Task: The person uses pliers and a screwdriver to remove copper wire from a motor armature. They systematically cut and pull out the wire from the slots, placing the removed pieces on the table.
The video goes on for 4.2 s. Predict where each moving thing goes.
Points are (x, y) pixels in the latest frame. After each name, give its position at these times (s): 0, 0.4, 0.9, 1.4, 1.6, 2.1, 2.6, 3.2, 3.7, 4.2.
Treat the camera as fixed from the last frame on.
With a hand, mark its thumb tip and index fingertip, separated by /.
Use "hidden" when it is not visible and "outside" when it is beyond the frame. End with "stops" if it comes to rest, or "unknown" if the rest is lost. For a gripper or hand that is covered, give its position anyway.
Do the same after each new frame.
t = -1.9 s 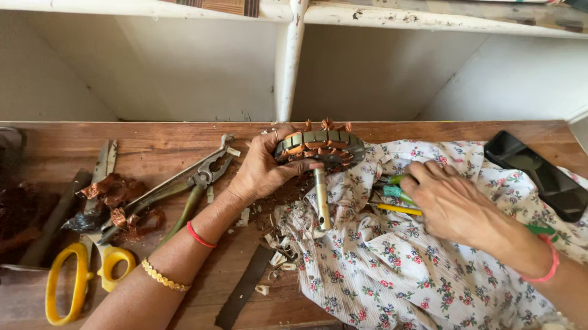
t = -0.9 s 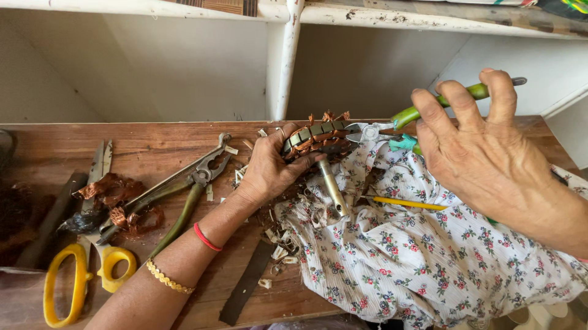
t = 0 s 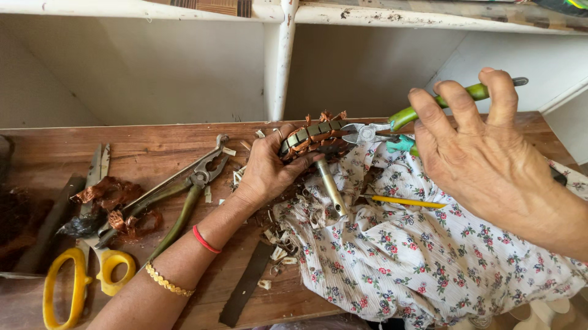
motor armature with copper windings and steel shaft: (314, 141) (314, 142) (320, 150) (321, 152) (321, 152) (318, 147) (324, 159) (317, 150) stops
green-handled cutting pliers: (394, 133) (394, 134) (400, 148) (404, 145) (404, 147) (392, 144) (407, 151) (412, 149) (393, 150) (396, 154)
left hand: (316, 158)/(312, 128) (318, 160)/(311, 134) (320, 168)/(311, 154) (319, 170)/(315, 155) (320, 169)/(315, 152) (320, 165)/(311, 147) (312, 171)/(316, 153) (315, 168)/(314, 150) stops
right hand: (450, 145)/(457, 135) (445, 149)/(455, 131) (452, 154)/(465, 123) (480, 155)/(443, 143) (473, 164)/(447, 144) (438, 153)/(444, 113) (471, 155)/(456, 154) (461, 158)/(452, 133) (444, 161)/(453, 141) (448, 165)/(460, 140)

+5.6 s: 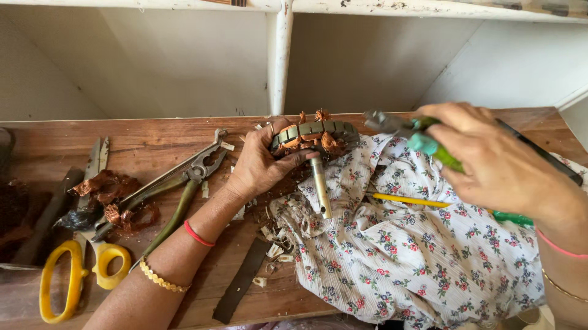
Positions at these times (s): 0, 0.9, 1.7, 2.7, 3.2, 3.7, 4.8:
motor armature with copper windings and steel shaft: (313, 139) (313, 151) (307, 133) (295, 130) (293, 129) (291, 125) (300, 130)
green-handled cutting pliers: (418, 134) (368, 140) (383, 126) (358, 151) (384, 128) (362, 133) (370, 132)
left hand: (307, 158)/(301, 143) (305, 158)/(299, 143) (305, 148)/(295, 136) (290, 138)/(287, 118) (287, 136)/(286, 117) (286, 133)/(284, 112) (300, 144)/(297, 121)
right hand: (441, 162)/(423, 141) (370, 150)/(371, 133) (384, 142)/(391, 126) (367, 172)/(372, 158) (381, 166)/(378, 142) (369, 166)/(370, 152) (382, 142)/(391, 133)

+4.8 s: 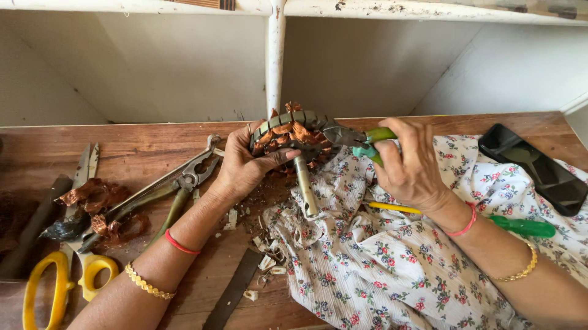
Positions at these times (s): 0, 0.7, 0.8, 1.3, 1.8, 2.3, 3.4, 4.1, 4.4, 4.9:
motor armature with copper windings and steel shaft: (293, 140) (292, 139) (293, 139) (297, 141) (297, 141) (316, 174) stops
green-handled cutting pliers: (364, 143) (389, 158) (394, 171) (384, 145) (383, 128) (382, 133) (398, 192) (393, 181) stops
left hand: (293, 154)/(290, 131) (289, 149)/(286, 126) (290, 150)/(287, 127) (294, 157)/(291, 130) (298, 155)/(290, 130) (297, 182)/(299, 163) (298, 184)/(297, 166) (295, 182)/(297, 166) (295, 183)/(300, 159) (303, 179)/(300, 161)
right hand: (376, 152)/(385, 144) (386, 156)/(400, 156) (386, 165)/(402, 165) (387, 151)/(395, 146) (387, 152)/(386, 129) (391, 151)/(387, 128) (448, 233)/(428, 192) (468, 217)/(432, 190) (460, 205)/(423, 177) (465, 205)/(417, 177)

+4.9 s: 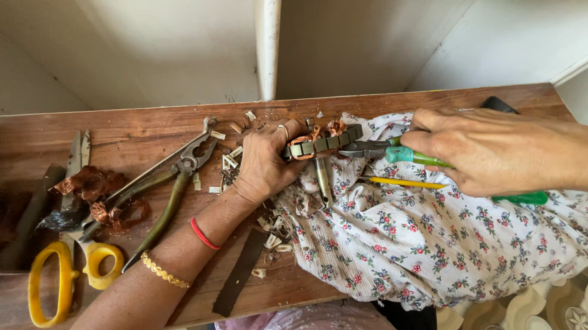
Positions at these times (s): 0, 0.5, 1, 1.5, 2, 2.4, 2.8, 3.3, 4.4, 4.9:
green-handled cutting pliers: (395, 149) (393, 148) (391, 153) (404, 154) (395, 155) (391, 153) (391, 149) (392, 146) (332, 154) (152, 197)
small clump of copper wire: (338, 153) (340, 158) (338, 153) (338, 156) (337, 157) (336, 156) (335, 156) (337, 155) (243, 166) (71, 245)
right hand: (469, 170)/(421, 145) (444, 154)/(408, 140) (443, 172)/(414, 148) (455, 194)/(441, 171) (456, 193)/(438, 166) (457, 183)/(430, 149) (454, 173)/(408, 138) (449, 152)/(418, 142) (369, 143)/(360, 133) (179, 183)/(178, 160)

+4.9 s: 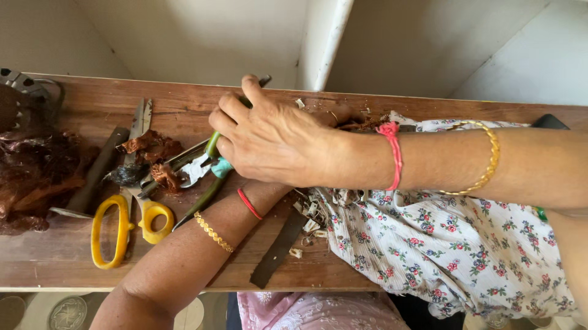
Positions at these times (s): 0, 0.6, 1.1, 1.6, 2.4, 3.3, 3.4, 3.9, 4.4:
motor armature with copper windings and steel shaft: (360, 126) (363, 137) (370, 133) (375, 130) (375, 125) stops
green-handled cutting pliers: (215, 160) (443, 125) (447, 153) (458, 149) (449, 154) (454, 152) (457, 153) (460, 132) (465, 142)
small clump of copper wire: (171, 182) (185, 186) stops
left hand: (344, 148)/(341, 124) (347, 145)/(346, 123) (359, 143)/(358, 120) (376, 141)/(366, 118) (364, 142)/(366, 109) (361, 134)/(381, 101) (357, 137)/(381, 97) (357, 135)/(385, 95) (356, 136)/(376, 103)
right hand: (240, 151)/(241, 130) (473, 168)/(445, 135) (502, 182)/(483, 151) (498, 166)/(497, 144) (479, 171)/(477, 155) (491, 179)/(510, 151) (491, 181)/(512, 148) (542, 160)/(520, 141) (524, 171)/(513, 144)

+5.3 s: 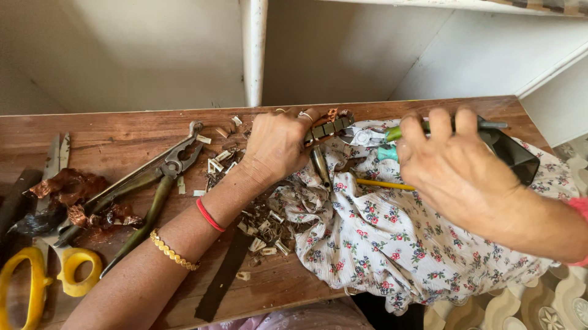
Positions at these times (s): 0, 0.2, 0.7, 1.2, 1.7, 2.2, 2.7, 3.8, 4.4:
green-handled cutting pliers: (388, 143) (389, 132) (388, 142) (382, 152) (394, 141) (375, 136) (378, 131) (366, 148) (383, 145)
left hand: (300, 149)/(318, 110) (311, 143)/(319, 112) (316, 144)/(310, 115) (313, 145)/(308, 115) (308, 146)/(311, 115) (308, 142)/(312, 117) (306, 146)/(318, 112) (310, 145)/(318, 119) (313, 143)/(319, 116)
right hand: (426, 158)/(430, 138) (457, 141)/(440, 134) (436, 174)/(425, 170) (419, 182)/(398, 156) (433, 167)/(410, 153) (436, 151)/(390, 137) (417, 154)/(388, 131) (407, 157)/(394, 144) (412, 168)/(394, 154)

